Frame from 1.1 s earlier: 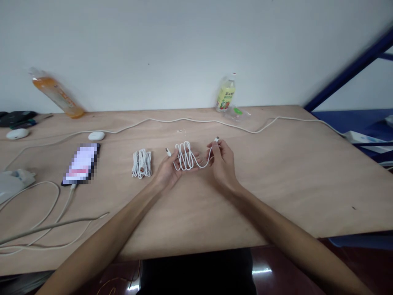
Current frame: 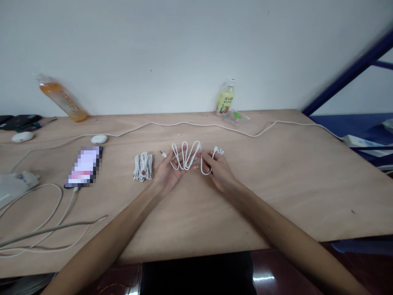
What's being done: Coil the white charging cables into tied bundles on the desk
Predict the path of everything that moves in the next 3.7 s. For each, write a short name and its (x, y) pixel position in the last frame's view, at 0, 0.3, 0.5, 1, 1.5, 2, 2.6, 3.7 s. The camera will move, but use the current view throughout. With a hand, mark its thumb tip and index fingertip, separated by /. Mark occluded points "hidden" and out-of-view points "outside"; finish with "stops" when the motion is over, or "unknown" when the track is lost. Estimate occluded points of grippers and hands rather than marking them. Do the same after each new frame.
white USB charging cable: (187, 157) (186, 155) (187, 157) (190, 159) (188, 157) (189, 159) (187, 161) (192, 163)
left hand: (176, 148)/(186, 141) (171, 148)/(183, 142) (172, 149)/(184, 145) (178, 149)/(190, 145) (175, 147)/(185, 143) (176, 149)/(189, 145) (182, 149)/(192, 151) (190, 152)/(190, 158)
right hand: (198, 149)/(199, 158) (200, 149)/(201, 156) (198, 150)/(200, 156) (196, 150)/(199, 156) (198, 152)/(200, 153) (195, 152)/(196, 154) (195, 154)/(195, 157) (206, 157)/(207, 158)

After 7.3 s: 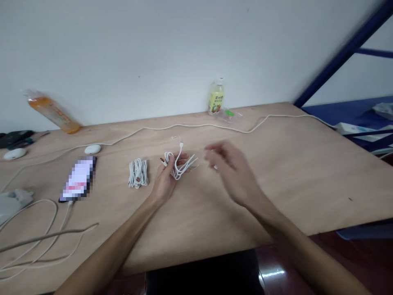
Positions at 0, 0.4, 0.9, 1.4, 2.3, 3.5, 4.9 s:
white USB charging cable: (177, 166) (183, 169) (179, 166) (180, 164) (181, 167) (189, 163) (186, 162)
left hand: (176, 152)/(184, 156) (182, 159)/(188, 157) (173, 154)/(182, 151) (170, 152)/(180, 149) (172, 149)/(184, 154) (182, 159)/(190, 150) (170, 154)/(185, 149)

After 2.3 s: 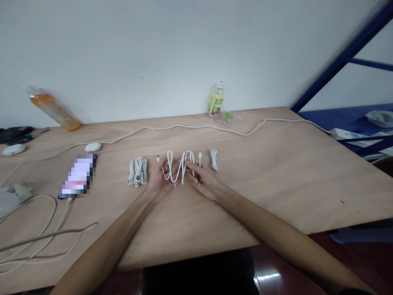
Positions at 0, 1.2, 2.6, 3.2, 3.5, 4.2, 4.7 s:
white USB charging cable: (181, 167) (188, 164) (185, 162) (182, 161) (182, 160) (182, 160) (184, 158)
left hand: (172, 149)/(184, 154) (182, 159)/(190, 150) (170, 154)/(185, 150) (167, 150)/(180, 145) stops
right hand: (181, 160)/(184, 167) (178, 170)/(185, 167) (196, 144)/(191, 155) (197, 143)/(193, 161) (197, 144)/(194, 161) (194, 149)/(190, 154) (197, 150)/(191, 151)

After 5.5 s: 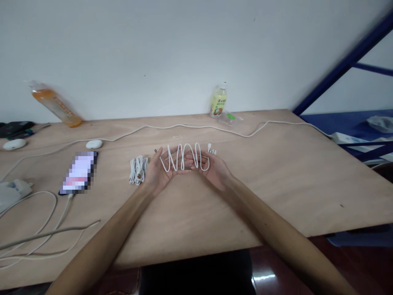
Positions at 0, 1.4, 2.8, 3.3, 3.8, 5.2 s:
left hand: (164, 148)/(180, 144) (165, 149)/(182, 144) (150, 141)/(181, 144) stops

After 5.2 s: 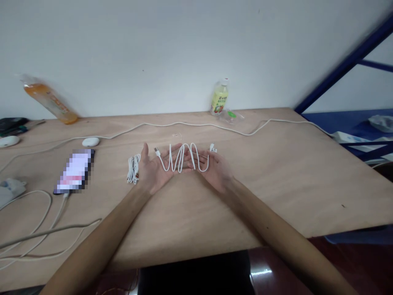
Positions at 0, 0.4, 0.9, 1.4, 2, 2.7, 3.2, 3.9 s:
white USB charging cable: (183, 158) (183, 158) (182, 158) (183, 165) (180, 172) (184, 176) (187, 181) (191, 176)
left hand: (148, 141)/(180, 142) (147, 141)/(180, 142) (148, 141)/(181, 142) (162, 148)/(188, 148) (180, 150)/(193, 164) (191, 165)/(195, 170) (185, 157)/(201, 165) (192, 166)/(187, 182)
right hand: (202, 151)/(193, 149) (202, 150)/(194, 149) (200, 150)/(191, 149) (189, 156)/(182, 150) (179, 173)/(174, 155) (186, 170)/(179, 165) (188, 173)/(184, 173) (189, 167)/(189, 175)

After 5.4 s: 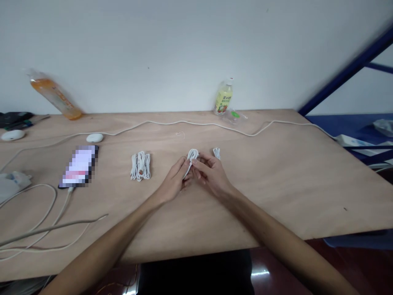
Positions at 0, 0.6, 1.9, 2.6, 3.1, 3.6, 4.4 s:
white USB charging cable: (191, 161) (188, 159) (188, 163) (184, 160) (183, 160) (182, 161) (179, 161)
right hand: (190, 158)/(190, 161) (188, 159)/(194, 160) (189, 158)/(198, 164) (192, 155)/(196, 163) (191, 155)/(196, 164) (191, 155)/(196, 164) (192, 156)/(185, 156)

